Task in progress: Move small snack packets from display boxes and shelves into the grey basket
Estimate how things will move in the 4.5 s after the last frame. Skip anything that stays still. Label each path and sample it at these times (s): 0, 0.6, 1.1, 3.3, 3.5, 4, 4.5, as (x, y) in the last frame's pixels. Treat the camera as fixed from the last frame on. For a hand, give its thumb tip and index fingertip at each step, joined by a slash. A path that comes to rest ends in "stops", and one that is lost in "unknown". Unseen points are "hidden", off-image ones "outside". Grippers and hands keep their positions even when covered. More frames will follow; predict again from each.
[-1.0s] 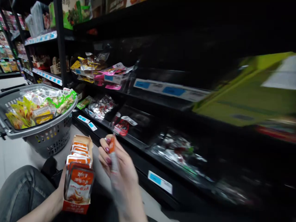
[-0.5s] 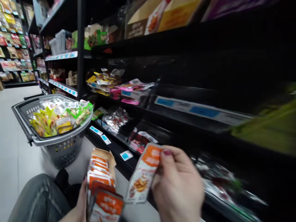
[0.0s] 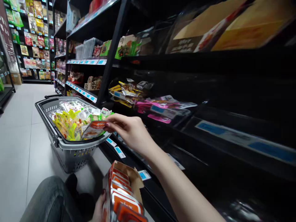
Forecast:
orange and white cardboard snack box: (124, 194) (122, 201) hidden (122, 199) (122, 197) (123, 203) (122, 218)
orange and white snack packet: (95, 129) (91, 133) (88, 133) (88, 133) (88, 133) hidden hidden
orange and white snack packet: (132, 215) outside hidden (114, 138) (93, 135) (87, 133) (86, 134)
orange and white snack packet: hidden hidden hidden (132, 220) (131, 218) outside outside
right hand: (107, 123)/(104, 123) (99, 130)/(95, 133) (136, 194)/(133, 187) (124, 131)/(121, 131) (105, 130)/(102, 131) (95, 131)/(92, 134) (124, 169)/(124, 169)

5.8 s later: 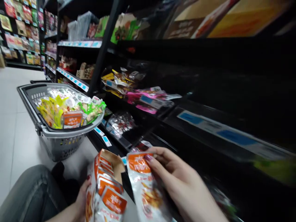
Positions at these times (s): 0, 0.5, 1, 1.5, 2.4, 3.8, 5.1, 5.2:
orange and white cardboard snack box: (105, 187) (104, 179) (105, 181) (103, 185) (104, 190) (103, 201) (106, 184) (107, 182)
orange and white snack packet: (146, 188) (75, 118) (72, 116) (70, 118) (69, 120) (70, 126) stops
orange and white snack packet: (111, 205) (111, 195) (112, 197) (109, 200) (111, 207) (135, 202) (97, 110) (94, 111)
orange and white snack packet: hidden hidden hidden hidden hidden (104, 214) (109, 200) (110, 199)
left hand: (92, 176)/(110, 184) (90, 174)/(107, 177) (90, 173)/(107, 180) (91, 174)/(108, 183) (92, 175)/(106, 181) (92, 180)/(105, 189) (91, 176)/(109, 184) (91, 176)/(108, 182)
right hand: (144, 154)/(144, 153) (94, 115)/(87, 114) (81, 118)/(74, 118) (78, 119)/(75, 123) (74, 115)/(71, 118) (148, 191)/(146, 193) (109, 105)/(108, 105) (104, 107)/(102, 107)

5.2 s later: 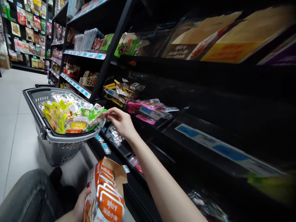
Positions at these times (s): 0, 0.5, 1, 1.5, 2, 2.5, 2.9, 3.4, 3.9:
orange and white cardboard snack box: (106, 191) (104, 196) (102, 204) (100, 208) (100, 212) (103, 203) (105, 194) (106, 192) (104, 200)
orange and white snack packet: (97, 118) (89, 127) (94, 125) (94, 125) (94, 125) (94, 125) hidden hidden hidden
orange and white snack packet: (109, 209) (108, 214) (104, 218) outside outside (153, 213) (114, 129) (97, 120) (89, 126)
orange and white snack packet: hidden hidden hidden hidden outside (104, 220) (108, 211) (109, 209) (107, 216)
left hand: (90, 184)/(107, 191) (90, 185)/(106, 192) (90, 183)/(105, 191) (90, 186)/(106, 195) (92, 192)/(102, 200) (92, 187)/(108, 197) (92, 185)/(107, 192) (92, 185)/(107, 191) (91, 186)/(105, 193)
right hand: (107, 116)/(105, 115) (93, 126)/(88, 126) (108, 139)/(103, 137) (114, 220)/(115, 216) (175, 218)/(173, 220) (157, 190)/(158, 190) (127, 126)/(125, 126) (111, 115)/(107, 116) (91, 125)/(87, 127)

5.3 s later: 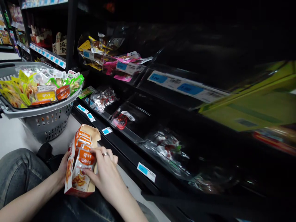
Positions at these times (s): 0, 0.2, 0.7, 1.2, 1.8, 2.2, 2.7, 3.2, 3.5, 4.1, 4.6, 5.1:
orange and white cardboard snack box: (81, 160) (81, 161) (82, 161) (82, 161) (81, 161) (81, 162) (84, 154) (87, 150) (87, 151) (83, 159) (82, 159) (81, 162)
orange and white snack packet: (83, 168) (84, 170) (85, 171) (86, 175) (134, 191) (135, 190) (135, 153) (61, 87) (62, 93) stops
orange and white snack packet: hidden hidden hidden hidden (83, 169) (82, 171) (88, 162) (93, 159) (93, 160) (87, 165) (83, 170) (151, 173)
right hand: (86, 169)/(89, 154) (83, 173)/(88, 155) (86, 170)/(91, 156) (90, 175)/(97, 165) (117, 151)/(116, 151) (126, 143)/(119, 153) (137, 141)/(143, 135) (65, 83)/(68, 83) (68, 93)/(65, 92) (75, 106)/(75, 104) (90, 156)/(93, 157) (121, 139)/(125, 145)

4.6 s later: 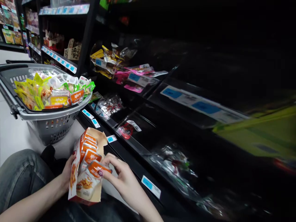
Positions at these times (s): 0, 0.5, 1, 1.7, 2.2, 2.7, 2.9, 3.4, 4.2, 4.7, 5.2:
orange and white cardboard snack box: (87, 166) (86, 169) (91, 161) (93, 156) (93, 156) (91, 159) (91, 160) (88, 174) (87, 173) (90, 167) (93, 158)
orange and white snack packet: (91, 179) (166, 192) (119, 116) (78, 86) (59, 97) (59, 102) (58, 104) (56, 104) (56, 104) (56, 104) hidden
orange and white snack packet: hidden (85, 180) (92, 170) (96, 166) (95, 166) (93, 170) (91, 172) (90, 174) (147, 189) (119, 154) (63, 93)
orange and white snack packet: hidden hidden hidden hidden hidden hidden hidden hidden (86, 184) (90, 178) (92, 170)
left hand: (78, 153)/(91, 157) (80, 157)/(89, 163) (80, 154)/(96, 160) (80, 153)/(95, 156) (79, 152)/(94, 156) (78, 152)/(93, 158) (79, 152)/(92, 159) (80, 154)/(90, 158) (81, 159)/(91, 165) (82, 156)/(96, 163) (80, 154)/(95, 156)
right hand: (100, 166)/(103, 167) (133, 151)/(137, 158) (131, 114)/(133, 108) (82, 80)/(82, 81) (64, 92)/(57, 92) (58, 99)/(60, 101) (60, 102)/(63, 106) (66, 108)/(59, 103) (141, 162)/(135, 154) (127, 148)/(126, 144) (69, 89)/(64, 90)

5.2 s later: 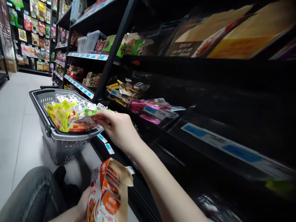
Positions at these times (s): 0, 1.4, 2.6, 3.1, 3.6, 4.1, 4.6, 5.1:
orange and white cardboard snack box: (110, 192) (104, 206) (107, 208) (109, 193) (110, 193) (104, 209) (104, 207) (104, 212)
orange and white snack packet: (89, 120) (78, 126) (78, 126) (78, 126) hidden hidden hidden hidden
orange and white snack packet: (108, 208) (102, 215) outside (105, 120) (81, 126) (75, 125) stops
orange and white snack packet: hidden hidden outside (108, 210) (109, 208) (103, 217) (102, 221) (118, 204)
left hand: (95, 183)/(112, 190) (94, 183)/(110, 191) (97, 188)/(111, 202) (95, 184)/(109, 193) (95, 183)/(112, 195) (95, 184)/(105, 191) (93, 184)/(107, 191) (94, 187)/(104, 192)
right hand: (98, 120)/(93, 120) (115, 201)/(118, 199) (148, 190)/(149, 196) (113, 123)/(114, 118) (89, 128)/(86, 129) (81, 129)/(78, 123) (115, 202)/(115, 198) (137, 190)/(132, 186)

